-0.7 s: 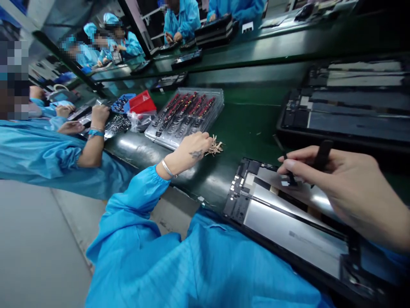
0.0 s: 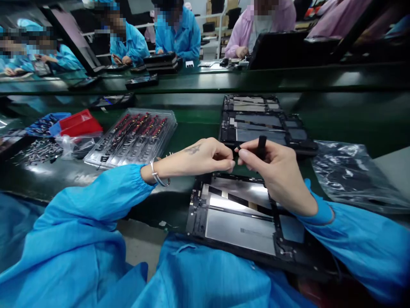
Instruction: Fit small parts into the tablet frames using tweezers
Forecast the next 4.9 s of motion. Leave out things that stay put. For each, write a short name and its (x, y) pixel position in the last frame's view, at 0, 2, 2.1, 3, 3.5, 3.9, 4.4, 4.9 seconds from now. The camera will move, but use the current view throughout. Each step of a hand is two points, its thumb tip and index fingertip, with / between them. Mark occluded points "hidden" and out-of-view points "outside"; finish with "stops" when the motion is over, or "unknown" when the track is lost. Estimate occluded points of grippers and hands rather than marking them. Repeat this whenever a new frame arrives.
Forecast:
black tweezers: (261, 149) (263, 171) (273, 163) (272, 181) (284, 187) stops
thin black flex cable: (236, 151) (220, 186) (240, 169) (237, 174) (252, 184) stops
left hand: (233, 165)/(224, 172) (197, 213)/(195, 200) (238, 183)/(218, 181) (228, 179)/(222, 183) (231, 185)/(216, 189) (233, 184)/(231, 183) (233, 188)/(235, 189) (230, 189)/(235, 188)
right hand: (239, 152)/(238, 153) (236, 175)/(242, 185) (238, 168)/(243, 175) (250, 181)/(251, 185) (269, 188)/(270, 191) (267, 189)/(266, 192) (267, 189)/(266, 191) (265, 186)/(266, 189)

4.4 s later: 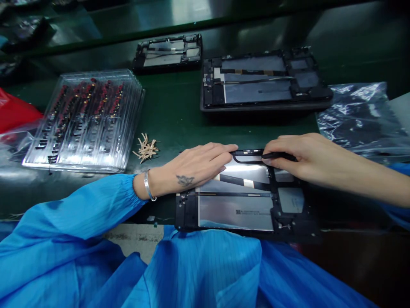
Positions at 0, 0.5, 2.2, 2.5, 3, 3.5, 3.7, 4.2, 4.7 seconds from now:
black tweezers: (279, 156) (281, 154) (293, 273) (270, 276) (409, 284) hidden outside outside hidden
black tablet frame with silver panel: (243, 192) (243, 192) (243, 192) (243, 191) (280, 180) hidden (329, 157) (297, 158) (255, 166)
thin black flex cable: (245, 160) (247, 160) (248, 157) (255, 154) hidden hidden hidden hidden hidden
left hand: (224, 168)/(227, 167) (221, 169)/(227, 165) (242, 148)/(243, 151) (248, 150)/(243, 150) (256, 124)/(261, 113) unknown
right hand: (264, 161)/(262, 162) (262, 159)/(263, 160) (358, 291)/(234, 244) (241, 257)/(231, 221) unknown

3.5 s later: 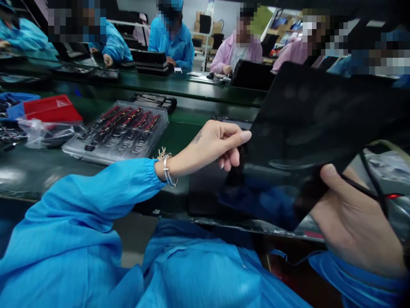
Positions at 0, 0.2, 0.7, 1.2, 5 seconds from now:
black tweezers: (359, 187) (325, 183) (313, 183) (289, 185) (315, 158)
black tablet frame with silver panel: (304, 145) (275, 167) (264, 172) (242, 174) hidden
left hand: (267, 132)/(238, 151) (252, 138)/(228, 156) (244, 144)/(224, 159) (239, 152)/(234, 145) (214, 117)/(214, 116)
right hand: (322, 164)/(313, 151) (298, 168)/(287, 157) (287, 168)/(278, 162) (256, 208)/(245, 191) (304, 152)/(295, 146)

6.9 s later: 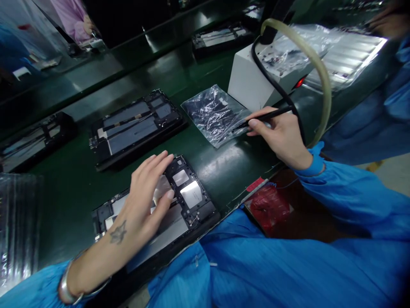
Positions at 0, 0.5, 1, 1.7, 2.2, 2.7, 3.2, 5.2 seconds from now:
black tweezers: (264, 117) (264, 118) (258, 123) (257, 122) (256, 121) (255, 123) outside (142, 170)
left hand: (172, 191)/(173, 157) (170, 194)/(175, 162) (177, 197)/(188, 170) (178, 201)/(190, 177) (178, 204)/(190, 181) (178, 206)/(191, 182) (378, 139)/(382, 135) (124, 208)/(139, 196)
right hand: (246, 123)/(244, 122) (246, 122)/(244, 122) (240, 129)/(238, 128) (240, 127)/(237, 125) (240, 126)/(238, 124) (239, 128)/(237, 127) outside (130, 183)/(142, 179)

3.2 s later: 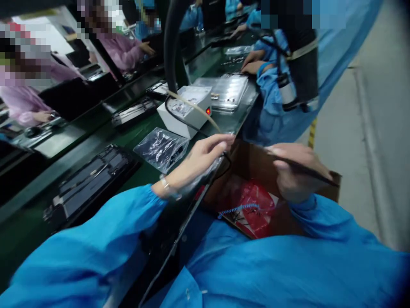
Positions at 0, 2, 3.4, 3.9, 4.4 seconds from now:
black tweezers: (301, 168) (95, 220) hidden (31, 289) (43, 273)
left hand: (228, 144)/(238, 138) (85, 269)/(103, 249) outside outside outside/(77, 294)
right hand: (269, 156)/(272, 151) (85, 238)/(101, 230) unknown

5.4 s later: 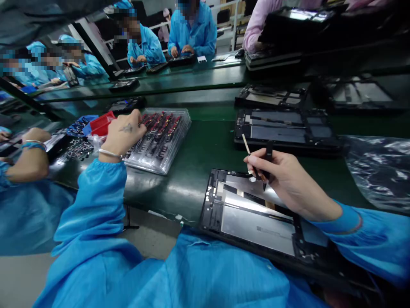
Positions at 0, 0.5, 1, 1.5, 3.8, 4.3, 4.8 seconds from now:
black tweezers: (268, 157) (275, 156) (265, 160) (266, 158) hidden (294, 156) (296, 176)
thin black flex cable: (249, 154) (254, 154) (246, 161) (245, 160) hidden (253, 168) (264, 166)
beige backing strip: (246, 144) (249, 138) (215, 147) (191, 153) stops
left hand: (146, 123)/(146, 123) (253, 153)/(245, 155) (207, 152)/(206, 154) (244, 152)/(245, 157) (205, 213)/(205, 203) (258, 158)/(250, 163) (248, 173)/(250, 173)
right hand: (246, 156)/(249, 163) (254, 158)/(251, 162) (245, 163)/(245, 165) (243, 162)/(243, 164) unknown

